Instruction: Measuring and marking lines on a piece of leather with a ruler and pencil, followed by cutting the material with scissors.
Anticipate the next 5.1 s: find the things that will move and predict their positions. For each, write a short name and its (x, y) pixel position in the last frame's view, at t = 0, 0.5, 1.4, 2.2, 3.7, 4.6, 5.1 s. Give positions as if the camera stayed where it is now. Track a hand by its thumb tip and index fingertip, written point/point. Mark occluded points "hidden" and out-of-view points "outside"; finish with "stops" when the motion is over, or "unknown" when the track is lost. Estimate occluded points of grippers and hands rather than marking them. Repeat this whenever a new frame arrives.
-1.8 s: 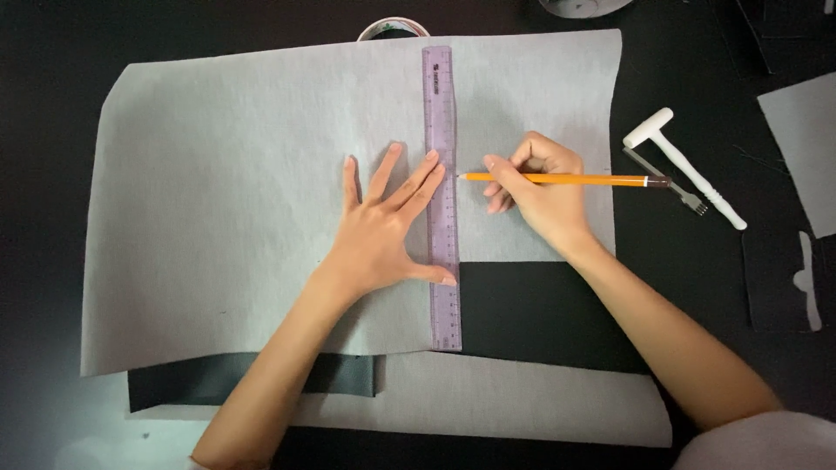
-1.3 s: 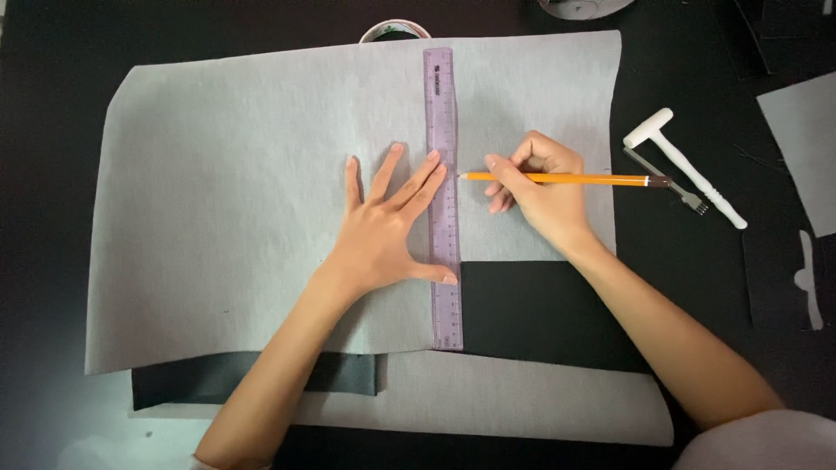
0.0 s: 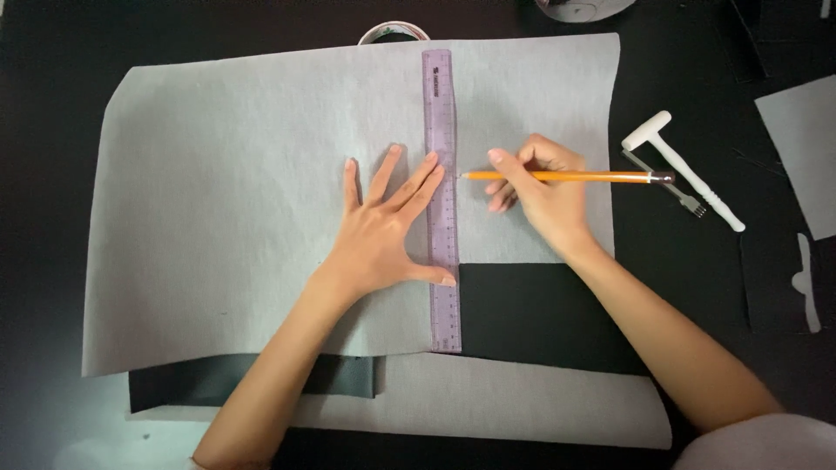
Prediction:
orange pencil: (567, 176) (577, 174) (573, 181) (575, 197) (583, 192) (647, 292) (639, 294)
right hand: (489, 151)/(509, 179) (511, 134)/(523, 166) (502, 143)/(510, 157) (498, 176)/(510, 176) (513, 165)/(521, 168) (598, 261)/(600, 229) (593, 263)/(594, 237)

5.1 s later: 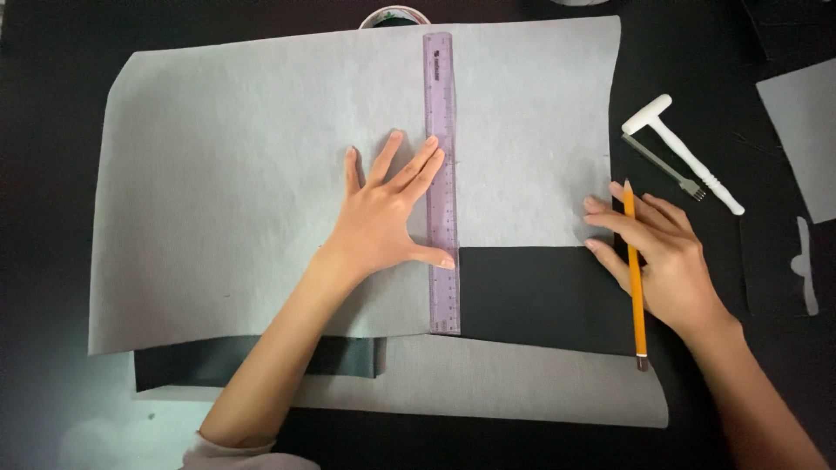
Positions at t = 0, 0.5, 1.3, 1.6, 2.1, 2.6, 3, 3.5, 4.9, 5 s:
orange pencil: (635, 274) (635, 272) (636, 273) (654, 262) (562, 197) (557, 196) stops
right hand: (590, 245)/(590, 219) (589, 245)/(590, 216) (589, 246)/(590, 217) (614, 220)/(619, 201) (483, 198)/(491, 190) (470, 215)/(500, 222) (470, 219)/(495, 226) (467, 222)/(491, 229) (473, 212)/(501, 223) (474, 215)/(501, 225)

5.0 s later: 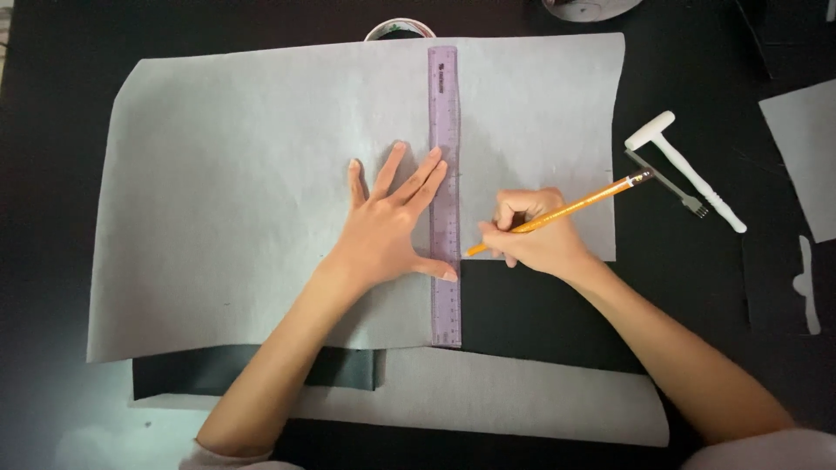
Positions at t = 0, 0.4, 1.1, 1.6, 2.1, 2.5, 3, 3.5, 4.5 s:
orange pencil: (559, 213) (555, 215) (554, 214) (555, 208) (559, 204) (560, 193) (558, 167) (570, 169) (573, 175)
right hand: (479, 228)/(506, 239) (478, 230)/(502, 243) (478, 230)/(500, 244) (473, 223)/(500, 235) (473, 212)/(500, 225) (474, 195)/(502, 207) (476, 163)/(501, 180) (492, 153)/(511, 169) (493, 145)/(511, 152)

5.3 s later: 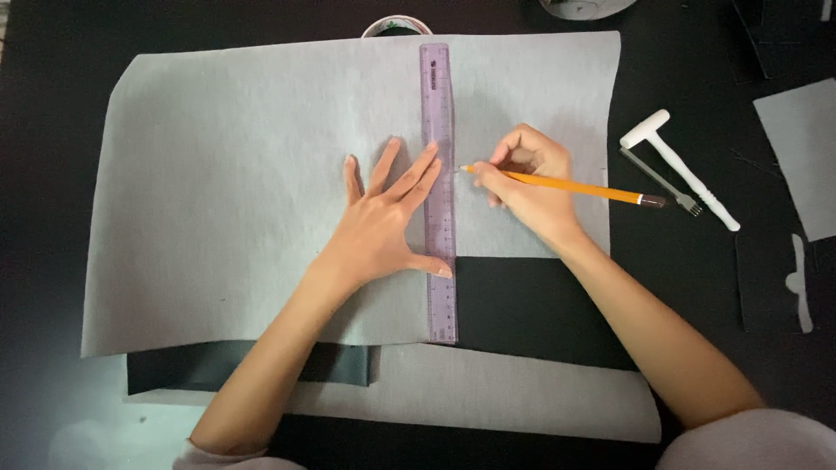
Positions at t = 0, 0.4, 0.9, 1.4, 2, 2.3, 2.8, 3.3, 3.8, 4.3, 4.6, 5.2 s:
orange pencil: (560, 184) (563, 181) (568, 173) (567, 171) (562, 189) (564, 190) (566, 190) (549, 200) (541, 204) (544, 197) stops
right hand: (475, 166)/(493, 165) (476, 165)/(493, 171) (479, 154)/(501, 173) (477, 152)/(502, 177) (473, 189)/(496, 205) (476, 189)/(495, 208) (479, 187)/(500, 205) (463, 222)/(491, 233) (464, 230)/(484, 240) (468, 221)/(489, 233) (465, 221)/(487, 234) (465, 212)/(491, 226)

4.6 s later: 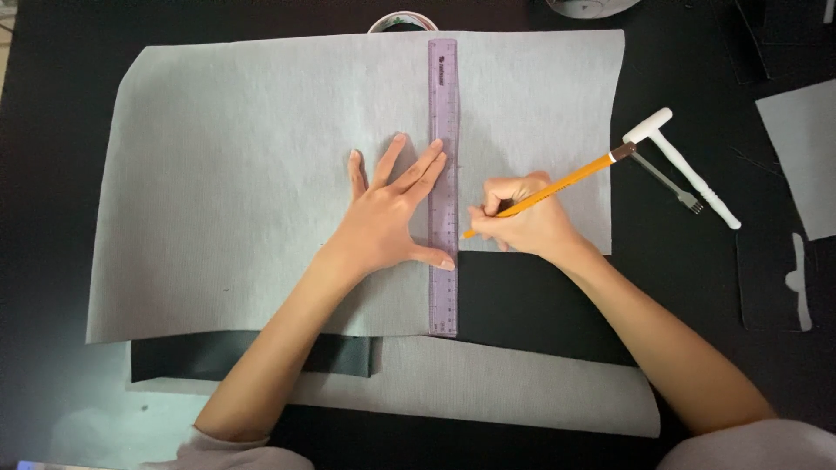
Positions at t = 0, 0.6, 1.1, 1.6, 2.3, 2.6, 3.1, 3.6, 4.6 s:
orange pencil: (547, 192) (553, 192) (554, 191) (557, 190) (556, 184) (556, 183) (555, 173) stops
right hand: (469, 215)/(490, 228) (469, 206)/(494, 220) (469, 198)/(492, 215) (468, 193)/(495, 210) (470, 182)/(495, 198) (469, 181)/(491, 194) (473, 168)/(493, 186) (473, 169)/(491, 185) (478, 163)/(494, 179)

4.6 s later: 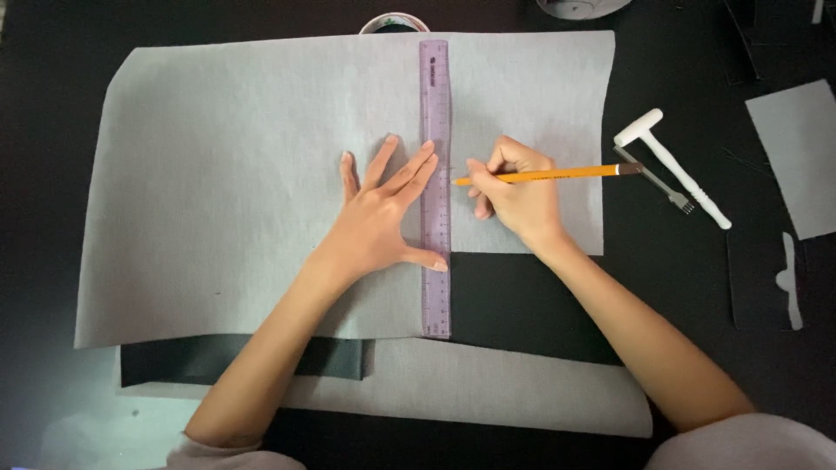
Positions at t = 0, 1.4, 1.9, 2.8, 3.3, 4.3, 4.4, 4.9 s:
orange pencil: (546, 175) (545, 173) (548, 202) (546, 183) (545, 167) (545, 167) (544, 166) (544, 200)
right hand: (469, 165)/(485, 180) (457, 164)/(482, 182) (462, 198)/(486, 217) (456, 193)/(485, 210) (458, 162)/(480, 177) (457, 165)/(479, 179) (457, 165)/(479, 176) (464, 213)/(483, 227)

